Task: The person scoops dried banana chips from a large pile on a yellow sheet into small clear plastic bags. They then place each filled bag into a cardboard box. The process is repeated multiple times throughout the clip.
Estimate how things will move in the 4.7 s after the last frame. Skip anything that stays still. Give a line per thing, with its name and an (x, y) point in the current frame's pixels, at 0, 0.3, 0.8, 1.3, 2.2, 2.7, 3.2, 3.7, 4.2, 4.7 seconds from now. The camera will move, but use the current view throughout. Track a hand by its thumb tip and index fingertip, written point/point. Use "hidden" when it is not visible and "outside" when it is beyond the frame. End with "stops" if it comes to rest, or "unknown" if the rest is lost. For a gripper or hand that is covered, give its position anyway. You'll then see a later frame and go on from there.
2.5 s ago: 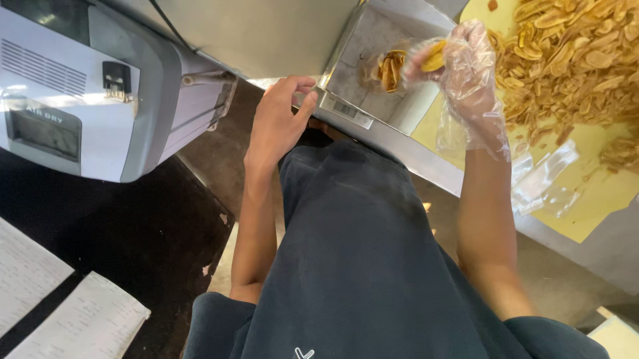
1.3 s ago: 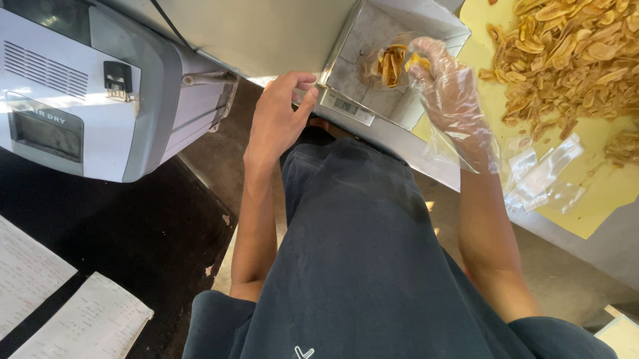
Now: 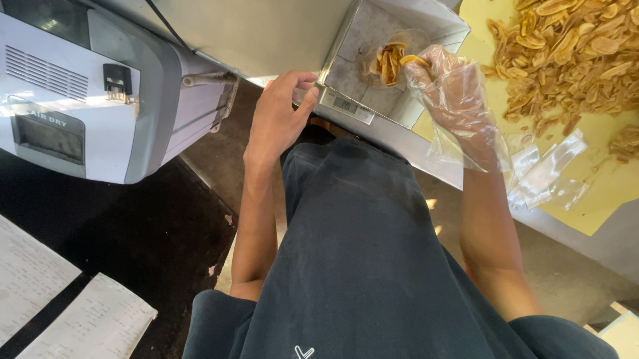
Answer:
clear bag of banana chips: (388, 63) (388, 63) (388, 63) (388, 63) (436, 91) outside outside outside hidden hidden
clear bag of banana chips: hidden hidden hidden hidden hidden hidden (631, 162) (612, 150) (593, 151) (400, 62)
left hand: (317, 90)/(312, 76) (317, 91)/(313, 77) (316, 92)/(311, 78) (330, 92)/(326, 77) (421, 83)/(422, 81) outside outside (515, 112)/(504, 106) (513, 125)/(506, 117) (392, 67)/(388, 60)
right hand: (410, 66)/(418, 67) (416, 58)/(423, 61) (425, 61)/(425, 58) (456, 91)/(457, 86) (550, 206)/(560, 205) (545, 214)/(554, 212) (536, 211)/(542, 211) (597, 161)/(620, 161) (621, 171)/(627, 169) (406, 90)/(408, 83)

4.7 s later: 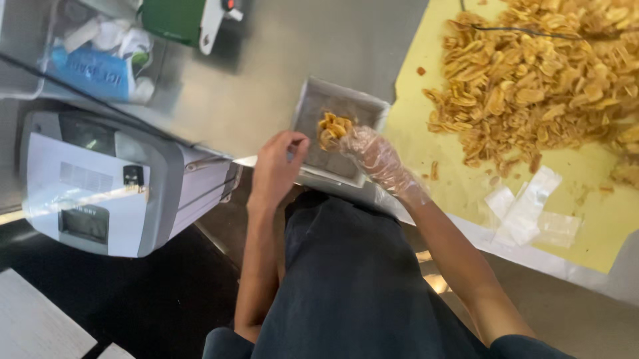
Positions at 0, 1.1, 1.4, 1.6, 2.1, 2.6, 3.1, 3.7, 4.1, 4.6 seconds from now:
clear bag of banana chips: (334, 131) (335, 140) (332, 147) (326, 153) (336, 132) stops
few banana chips: hidden hidden hidden hidden hidden hidden hidden (423, 30) (398, 59) (362, 103)
left hand: (306, 143)/(303, 138) (312, 134)/(309, 119) (311, 135)/(309, 124) (307, 139)/(305, 130) (282, 146)/(280, 139) (273, 143)/(272, 137) (222, 194)/(219, 189) (242, 208)/(240, 203) (263, 177)/(262, 170) (229, 210)/(227, 204)
right hand: (344, 150)/(343, 145) (331, 140)/(334, 137) (332, 149)/(330, 135) (329, 160)/(328, 156) (427, 95)/(424, 79) (390, 60)/(388, 49) (380, 30)/(380, 12) (414, 36)/(407, 31) (331, 130)/(340, 137) (367, 98)/(370, 94)

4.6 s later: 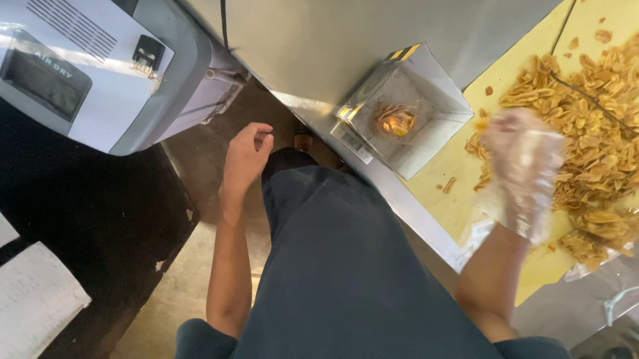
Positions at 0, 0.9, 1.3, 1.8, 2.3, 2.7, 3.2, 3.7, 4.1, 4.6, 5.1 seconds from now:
few banana chips: (483, 124) hidden hidden hidden (453, 136) (476, 137) (463, 126) (486, 113) (454, 125) (467, 131) (482, 139)
left hand: (270, 136)/(268, 127) (271, 162)/(269, 160) (265, 177)/(263, 176) (273, 172)/(270, 171) (258, 180)/(255, 180) (251, 187)/(248, 186) (264, 205)/(262, 206) (271, 222)/(268, 222) (275, 231)/(272, 232) (279, 239)/(276, 240) (279, 239)/(276, 240)
right hand: (493, 123)/(498, 121) (405, 120)/(399, 115) (418, 112)/(415, 110) (363, 131)/(373, 128) (466, 129)/(463, 132) (471, 142)/(469, 141) (455, 123)/(457, 122) (477, 120)/(478, 114) (451, 129)/(451, 126) (473, 135)/(476, 122) (467, 131)/(479, 126)

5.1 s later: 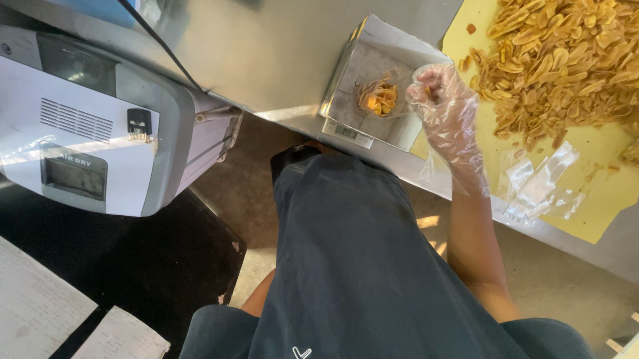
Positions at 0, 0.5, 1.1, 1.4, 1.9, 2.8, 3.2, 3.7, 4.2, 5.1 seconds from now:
clear bag of banana chips: (378, 97) (378, 97) (378, 97) (378, 97) (378, 97) (397, 75) outside outside hidden hidden
pair of clear bags of banana chips: hidden hidden hidden hidden hidden hidden hidden hidden (622, 154) (527, 152)
few banana chips: (429, 93) (420, 91) (409, 89) hidden hidden hidden hidden hidden hidden hidden
left hand: (302, 248)/(300, 250) (301, 250)/(299, 252) (300, 250)/(298, 253) (299, 247)/(297, 250) (266, 190)/(262, 193) (393, 66)/(390, 61) outside outside (347, 44)/(326, 61) (476, 130)/(466, 125)
right hand: (411, 91)/(421, 81) (413, 87)/(412, 81) (409, 93)/(409, 80) (414, 85)/(417, 78) (454, 95)/(455, 88) (525, 173)/(531, 169) (523, 170)/(525, 164) (512, 176)/(512, 174) (588, 153)/(629, 154) (510, 165)/(511, 156)

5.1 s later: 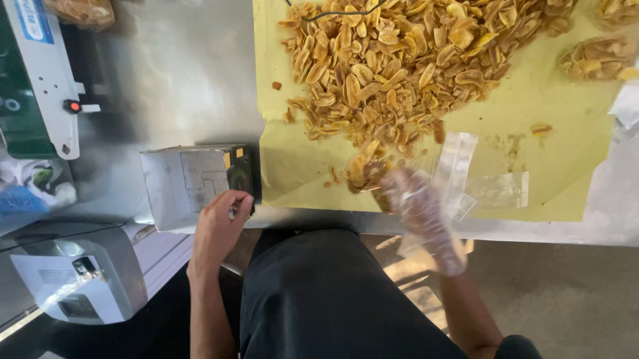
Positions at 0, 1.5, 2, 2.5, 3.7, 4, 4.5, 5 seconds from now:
clear bag of banana chips: (596, 58) (430, 87) (269, 147) (152, 189) (179, 178) (181, 177) (196, 170) (216, 164)
clear bag of banana chips: (619, 12) (435, 56) (270, 141) (259, 135) stops
pair of clear bags of banana chips: (371, 177) (350, 170) stops
left hand: (250, 201)/(246, 198) (281, 189)/(279, 186) (237, 202)/(236, 195) (190, 197)/(184, 165) (185, 166)/(174, 154) (191, 163)/(179, 152) (207, 154)/(205, 153) (204, 153)/(201, 153)
right hand: (387, 187)/(385, 177) (462, 92)/(461, 84) (287, 168)/(287, 163) (191, 181)/(191, 171) (199, 179)/(201, 167) (198, 181)/(199, 172) (215, 162)/(218, 159) (244, 157)/(245, 158)

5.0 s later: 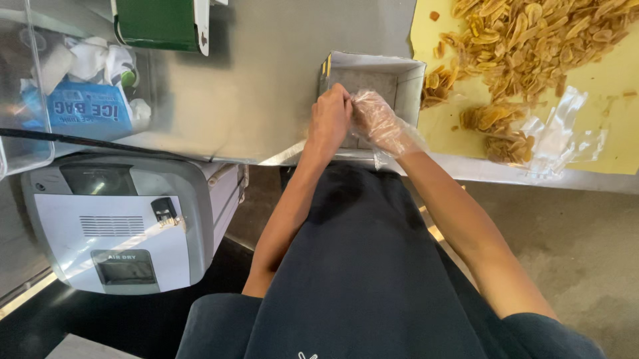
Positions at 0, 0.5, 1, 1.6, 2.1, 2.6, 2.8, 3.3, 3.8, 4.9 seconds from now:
left hand: (349, 97)/(344, 96) (331, 95)/(325, 91) (339, 89)/(335, 86) (349, 99)/(340, 90) (338, 107)/(341, 89) (351, 106)/(341, 93) (345, 98)/(335, 87) (318, 94)/(311, 86) (328, 100)/(322, 91) (334, 103)/(327, 96)
right hand: (355, 112)/(357, 113) (441, 89)/(452, 79) (519, 69)/(517, 57) (383, 110)/(379, 101) (351, 112)/(349, 108) (351, 118)/(353, 109) (365, 113)/(367, 103) (546, 37)/(542, 43) (456, 78)/(461, 70) (546, 89)/(542, 101)

